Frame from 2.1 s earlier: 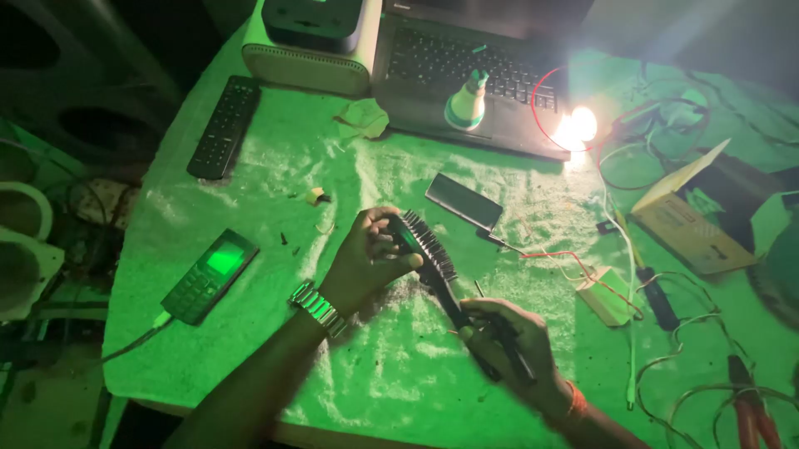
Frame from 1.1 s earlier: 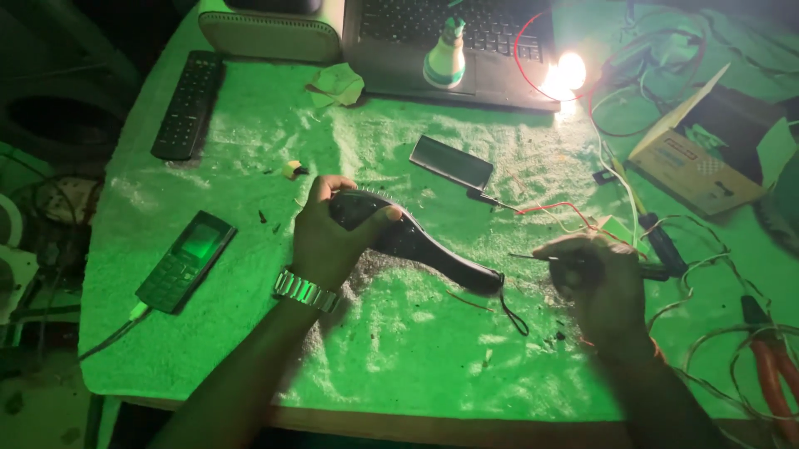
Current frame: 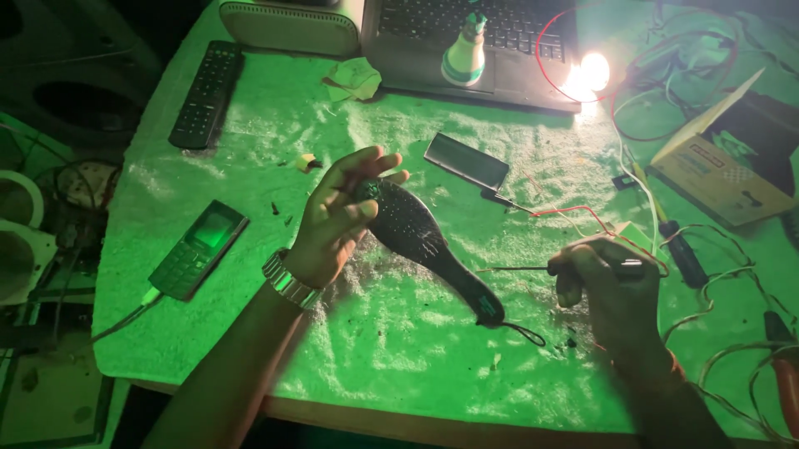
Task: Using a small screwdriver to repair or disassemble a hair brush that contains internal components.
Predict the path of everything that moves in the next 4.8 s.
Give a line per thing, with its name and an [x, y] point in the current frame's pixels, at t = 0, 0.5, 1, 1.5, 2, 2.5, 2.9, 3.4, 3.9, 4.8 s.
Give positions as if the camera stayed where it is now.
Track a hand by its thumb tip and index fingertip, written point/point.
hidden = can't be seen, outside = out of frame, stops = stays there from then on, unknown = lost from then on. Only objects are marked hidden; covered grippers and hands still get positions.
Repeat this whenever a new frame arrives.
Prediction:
black hair brush: [431, 251] [426, 268] [453, 292] [458, 294] [456, 297] [457, 299] [458, 297] [460, 296] [459, 294] [451, 293]
small black screwdriver: [549, 268] [509, 283] [582, 309] [558, 337] [534, 323] [515, 318] [518, 307] [490, 314] hidden hidden
left hand: [380, 215]/[379, 149] [384, 213]/[386, 178] [428, 244]/[426, 233] [436, 260]/[425, 232] [434, 260]/[423, 234] stops
right hand: [579, 250]/[560, 258] [503, 301]/[495, 274] [570, 317]/[563, 288] [537, 344]/[535, 321] [518, 340]/[506, 319] [537, 347]/[513, 340] [520, 308]/[555, 323] [517, 339]/[507, 338] [521, 325]/[514, 318] [498, 350]/[511, 332]

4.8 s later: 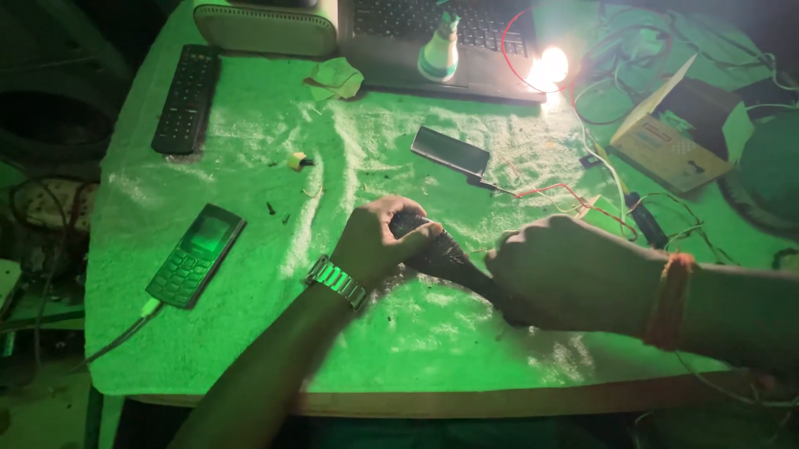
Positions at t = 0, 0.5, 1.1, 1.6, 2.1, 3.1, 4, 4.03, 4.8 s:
black hair brush: [457, 267] [433, 134] [428, 228] [409, 242] [411, 249] [403, 244] [407, 225] stops
small black screwdriver: hidden [594, 160] [473, 222] [487, 231] [481, 239] [488, 235] [478, 209] [477, 209] [465, 206]
left hand: [438, 233]/[421, 219] [394, 187]/[365, 157] [433, 223]/[442, 184] [421, 224]/[419, 167] [430, 234]/[429, 170] [422, 218]/[415, 165] [420, 199]/[422, 150] stops
right hand: [512, 310]/[521, 292] [549, 165]/[574, 124] [442, 220]/[448, 184] [481, 245]/[477, 221] [477, 250]/[472, 227] [487, 243]/[482, 224] [474, 215]/[470, 200] [474, 216]/[470, 201] [468, 224]/[455, 200]

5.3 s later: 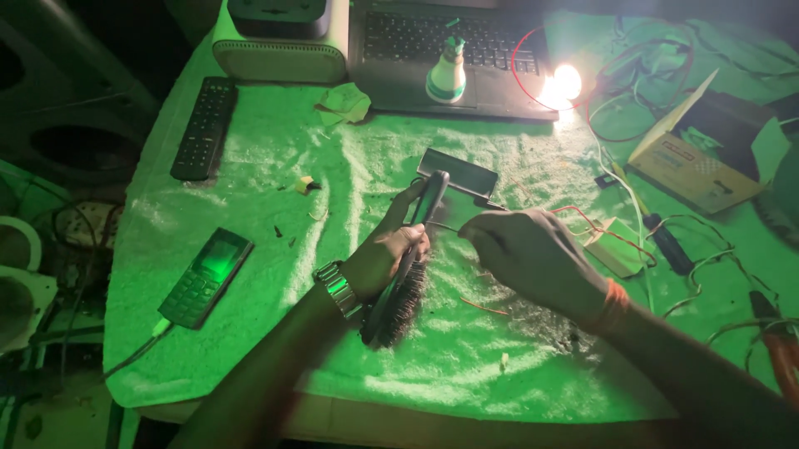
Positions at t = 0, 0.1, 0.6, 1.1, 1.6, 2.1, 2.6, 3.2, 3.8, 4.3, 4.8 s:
small black screwdriver: [468, 234] [474, 238] [472, 245] [473, 247] [483, 255] [483, 252] [465, 251] [463, 244] [476, 254] stops
left hand: [422, 230]/[427, 245] [420, 227]/[422, 245] [417, 229]/[426, 190] [416, 227]/[426, 250] [415, 227]/[426, 190] [416, 226]/[424, 189] [408, 226]/[423, 187] [408, 221]/[420, 248] [412, 227]/[429, 184] stops
right hand: [476, 236]/[466, 232] [468, 242]/[463, 233] [459, 258]/[471, 237] [469, 260]/[471, 237] [475, 260]/[480, 245] [476, 256]/[481, 242] [467, 262]/[464, 248] [467, 254]/[458, 244] [454, 258]/[471, 229] [456, 260]/[476, 252] [462, 259]/[469, 242]

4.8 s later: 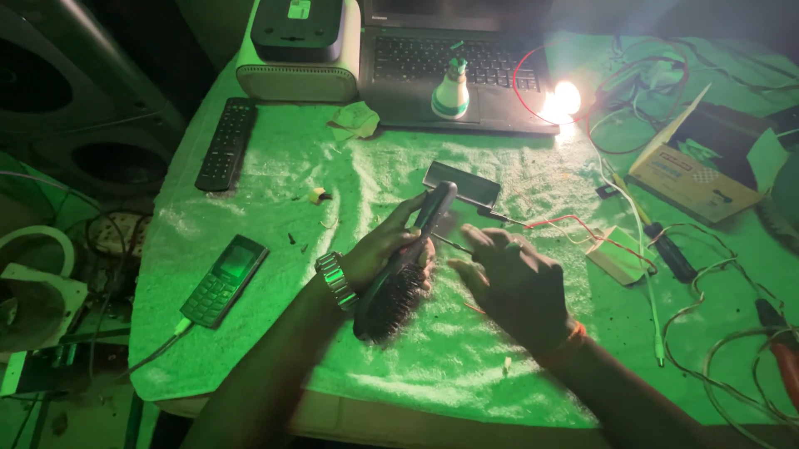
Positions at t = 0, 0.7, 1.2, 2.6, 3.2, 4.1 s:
black hair brush: [407, 262] [407, 261] [407, 260] [418, 268] [418, 268] [429, 274]
left hand: [420, 233]/[436, 192] [420, 236]/[436, 193] [415, 233]/[433, 190] [428, 242]/[446, 198] [430, 240]/[446, 199] [454, 263]/[458, 204]
right hand: [463, 260]/[469, 244] [469, 261]/[472, 248] [468, 263]/[464, 231] [446, 252]/[453, 245] [465, 258]/[467, 245] [457, 262]/[463, 249]

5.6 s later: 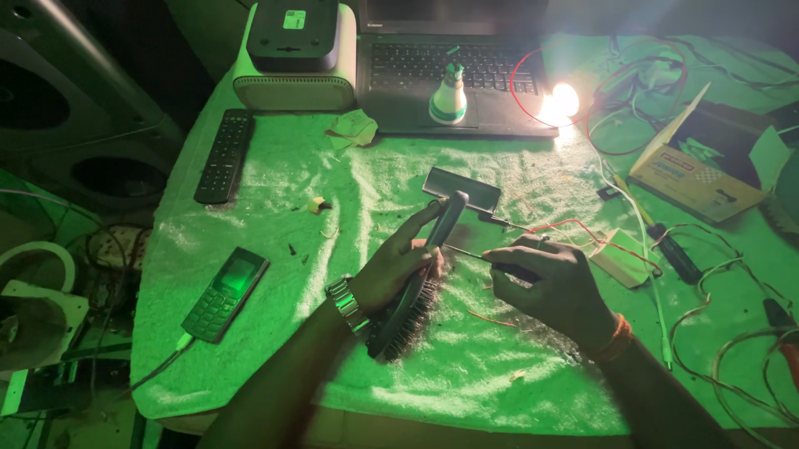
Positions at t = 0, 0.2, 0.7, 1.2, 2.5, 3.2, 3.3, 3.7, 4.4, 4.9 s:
black hair brush: [421, 274] [420, 274] [419, 274] [416, 274] [424, 278] [429, 282] [427, 281] [427, 281] [421, 269] [415, 250]
small black screwdriver: [493, 262] [494, 260] [490, 259] [490, 261] [496, 259] [507, 267] [505, 265] [497, 257] [476, 267] [478, 286]
left hand: [435, 251]/[443, 201] [434, 254]/[441, 202] [434, 253]/[440, 202] [431, 252]/[438, 202] [443, 267]/[450, 207] [450, 274]/[458, 212] [447, 273]/[457, 211] [448, 267]/[456, 211] [437, 256]/[440, 198] [415, 231]/[417, 176]
right hand: [493, 279]/[488, 257] [496, 276]/[490, 256] [491, 269]/[485, 256] [483, 271]/[488, 252] [459, 265]/[460, 259] [461, 265]/[462, 258] [459, 265]/[463, 259] [462, 262]/[466, 254] [461, 267]/[465, 259] [481, 259]/[475, 254]

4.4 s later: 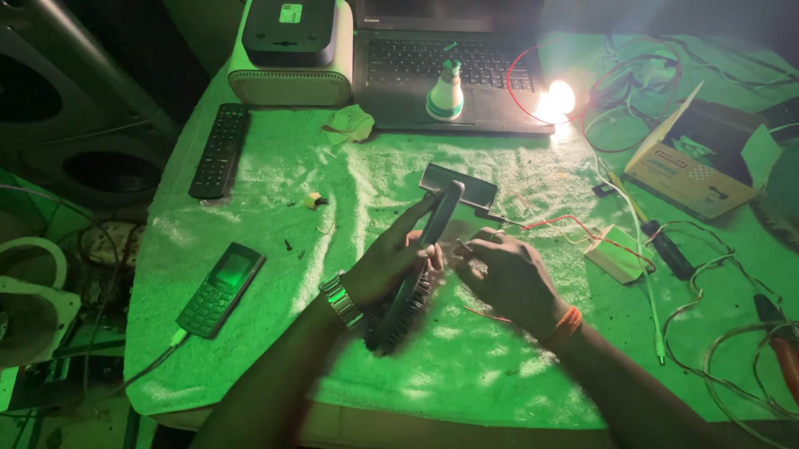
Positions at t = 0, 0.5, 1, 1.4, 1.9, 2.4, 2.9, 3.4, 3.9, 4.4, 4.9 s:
black hair brush: [417, 266] [411, 246] [406, 246] [402, 248] [407, 248] [413, 246] [404, 245] [405, 247] stops
small black screwdriver: [472, 263] [474, 283] [483, 254] [459, 294] [443, 301] [443, 298] [441, 297] [450, 300] stops
left hand: [433, 253]/[436, 194] [411, 227]/[413, 172] [402, 221]/[422, 189] [405, 221]/[405, 185] [417, 232]/[408, 185] [416, 227]/[413, 180] [409, 221]/[402, 180] [408, 219]/[400, 181] [413, 221]/[406, 184] stops
right hand: [457, 263]/[461, 256] [477, 256]/[471, 251] [481, 264]/[479, 252] [455, 305]/[446, 285] [450, 319]/[439, 304] [455, 314]/[433, 291] [443, 299]/[439, 286] [439, 309]/[448, 291] [442, 310]/[453, 292] [448, 307]/[455, 298] [446, 312]/[450, 302]

